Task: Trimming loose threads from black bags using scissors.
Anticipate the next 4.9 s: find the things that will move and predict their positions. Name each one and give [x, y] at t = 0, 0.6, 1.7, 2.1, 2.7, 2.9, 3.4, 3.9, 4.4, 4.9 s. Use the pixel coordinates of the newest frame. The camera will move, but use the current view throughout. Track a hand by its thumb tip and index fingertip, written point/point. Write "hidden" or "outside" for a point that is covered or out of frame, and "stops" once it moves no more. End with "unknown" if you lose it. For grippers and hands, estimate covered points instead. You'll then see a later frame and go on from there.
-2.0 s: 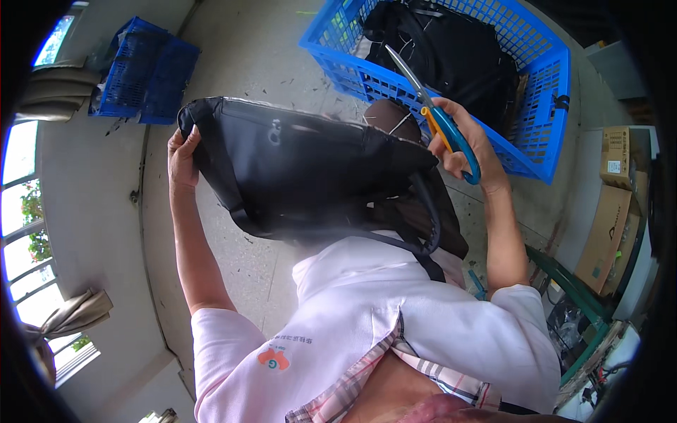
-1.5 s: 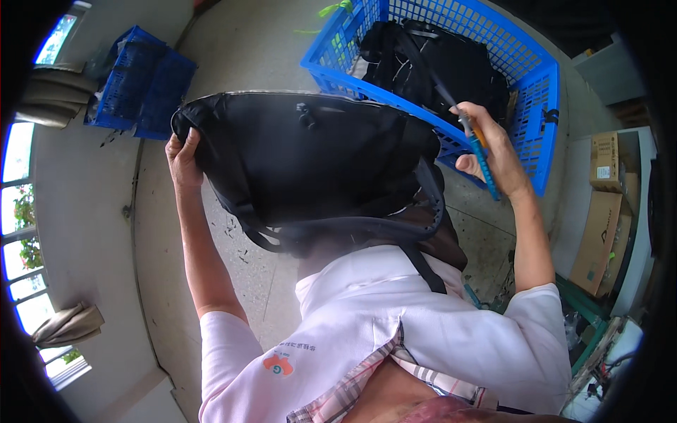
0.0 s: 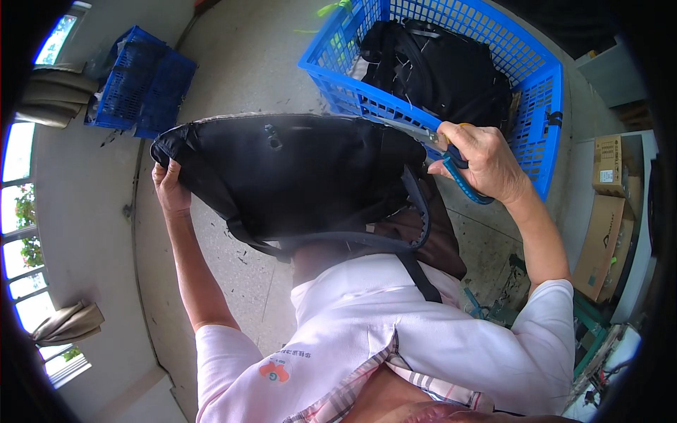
blue and yellow scissors: [440, 146] [402, 121] [390, 137] [374, 139] [368, 137] [351, 139] [328, 134] [308, 132] [291, 135] [293, 141]
black bag: [296, 178] [288, 178] [289, 191] [283, 195] [277, 197] [277, 200] [271, 199] [267, 196] [261, 197] [266, 196]
left hand: [175, 159]/[173, 147] [183, 160]/[181, 148] [183, 173]/[181, 161] [181, 181]/[180, 168] [183, 191]/[181, 176] [183, 196]/[180, 179] [185, 193]/[185, 178] [189, 191]/[189, 178] [193, 189]/[190, 180] [197, 186]/[204, 171]
right hand: [428, 172]/[443, 136] [407, 187]/[403, 111] [392, 182]/[405, 131] [378, 182]/[397, 135] [368, 186]/[387, 134] [356, 187]/[369, 126] [335, 176]/[343, 119] [314, 171]/[317, 114] [302, 175]/[294, 118] [299, 184]/[296, 129]

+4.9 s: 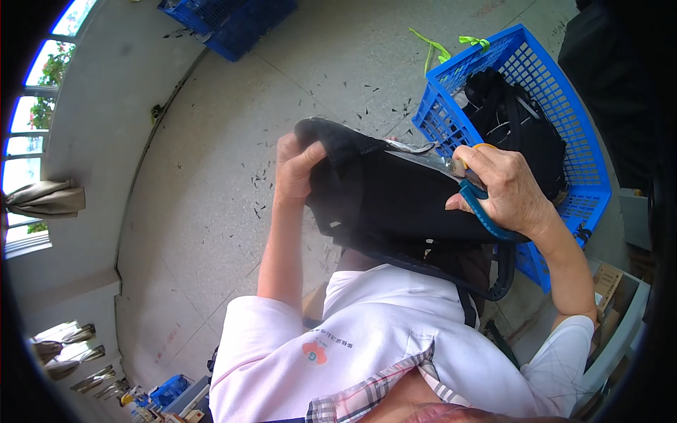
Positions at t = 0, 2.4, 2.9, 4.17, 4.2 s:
blue and yellow scissors: [458, 172] [530, 163] [535, 178] [515, 194] [513, 190]
black bag: [397, 199] [446, 181] [445, 188] [427, 198] [426, 197]
left hand: [325, 146]/[335, 134] [334, 169]/[334, 152] [439, 90]/[427, 64] [366, 86]/[358, 74] [365, 86]/[358, 74]
right hand: [446, 211]/[463, 163] [511, 185]/[523, 156] [506, 201]/[531, 166] [493, 236]/[516, 182] [492, 235]/[514, 182]

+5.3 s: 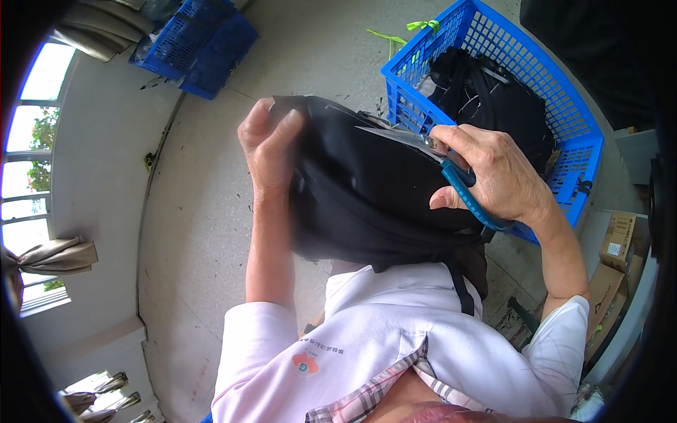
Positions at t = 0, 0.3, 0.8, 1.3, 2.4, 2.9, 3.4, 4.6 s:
blue and yellow scissors: [438, 149] [438, 154] [446, 150] [458, 112] [487, 129] [496, 133] [488, 135] [500, 52]
black bag: [376, 188] [377, 190] [378, 187] [396, 186] [407, 195] [413, 201] [413, 203] [327, 111]
left hand: [300, 115]/[293, 105] [301, 119]/[293, 111] [316, 115]/[311, 107] [381, 113]/[373, 95] [418, 130]/[408, 107] [443, 145]/[412, 75] [435, 140]/[397, 77] [293, 202]/[290, 187]
right hand: [429, 207]/[444, 150] [428, 209]/[442, 157] [430, 195]/[442, 146] [451, 181]/[456, 101] [478, 180]/[487, 121] [491, 177]/[503, 130] [480, 193]/[484, 127] [463, 22]/[452, 20]

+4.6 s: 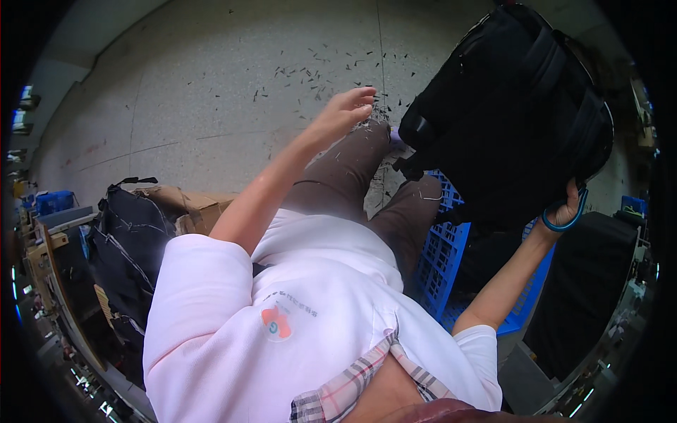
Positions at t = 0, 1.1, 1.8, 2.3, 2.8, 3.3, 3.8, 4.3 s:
blue and yellow scissors: [565, 215] [526, 91] [488, 89] [499, 180] [435, 248] [427, 262] stops
black bag: [506, 116] [311, 73] [128, 278] [128, 278] hidden hidden hidden hidden
black bag: [574, 230] [574, 230] [574, 230] [574, 230] [574, 230] [541, 244] [544, 263] [518, 262]
left hand: [374, 105]/[375, 95] [295, 102]/[291, 85] [127, 340]/[134, 335] [354, 78]/[343, 82] [268, 21]/[265, 20] [503, 217]/[504, 200] [500, 210]/[497, 201] [479, 268]/[487, 275]
right hand: [572, 183]/[570, 174] [512, 48]/[495, 31] [482, 78]/[474, 67] [494, 182]/[497, 177] [427, 248]/[444, 248] [420, 258]/[438, 262] stops

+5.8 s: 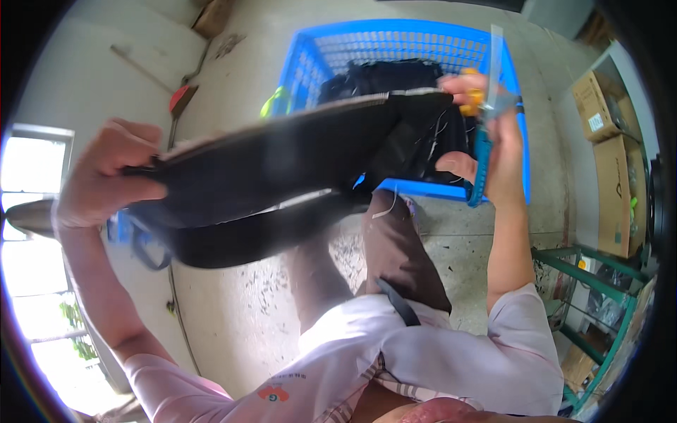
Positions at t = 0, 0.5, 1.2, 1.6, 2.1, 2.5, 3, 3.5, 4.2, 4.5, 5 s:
blue and yellow scissors: [489, 111] [322, 237] [358, 267] [364, 279] [351, 293] [344, 295] [331, 293] [332, 290] [320, 288] [314, 294] [311, 285]
black bag: [291, 174] [260, 309] [288, 310] [290, 313] [289, 318] [286, 320] [282, 318] [281, 316] [270, 319] [268, 318] [262, 319]
left hand: [162, 183]/[147, 168] [203, 284]/[207, 278] [191, 304]/[194, 299] [191, 307]/[194, 301] [192, 315]/[194, 310] [195, 317]/[194, 310] [196, 315]/[196, 309] stops
right hand: [432, 162]/[472, 89] [313, 267]/[307, 236] [380, 323]/[354, 248] [386, 328]/[360, 272] [371, 336]/[348, 290] [366, 334]/[342, 291] [354, 332]/[329, 291] [352, 325]/[333, 288] [342, 326]/[322, 287] [333, 333]/[313, 285] [329, 316]/[312, 281]

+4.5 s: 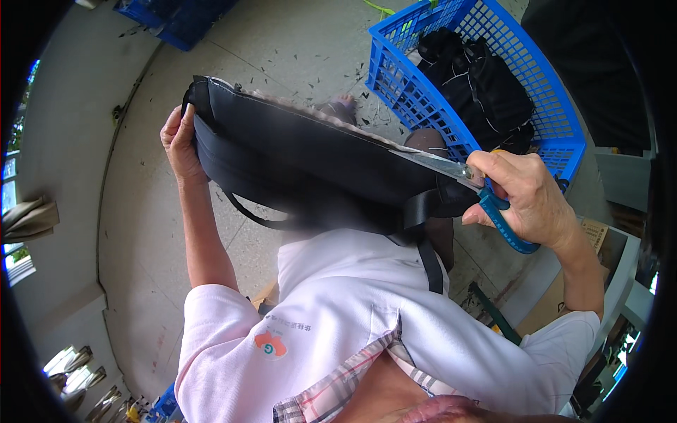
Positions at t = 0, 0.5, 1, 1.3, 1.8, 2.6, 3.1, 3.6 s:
blue and yellow scissors: [475, 178] [466, 166] [449, 155] [444, 150] [433, 144] [407, 141] [388, 137] [375, 133]
black bag: [326, 166] [322, 162] [317, 161] [314, 163] [311, 166] [306, 167] [301, 169] [299, 170]
left hand: [191, 106]/[194, 104] [191, 108]/[196, 104] [193, 109]/[198, 104] [191, 112]/[198, 106] [191, 117]/[196, 109] [196, 119]/[204, 111] [203, 126]/[206, 117] [205, 129]/[208, 121]
right hand: [461, 234]/[472, 168] [455, 212]/[472, 163] [438, 204]/[455, 150] [436, 207]/[451, 146] [430, 201]/[439, 133] [400, 195]/[413, 132] [382, 188]/[400, 130] [372, 189]/[389, 123]

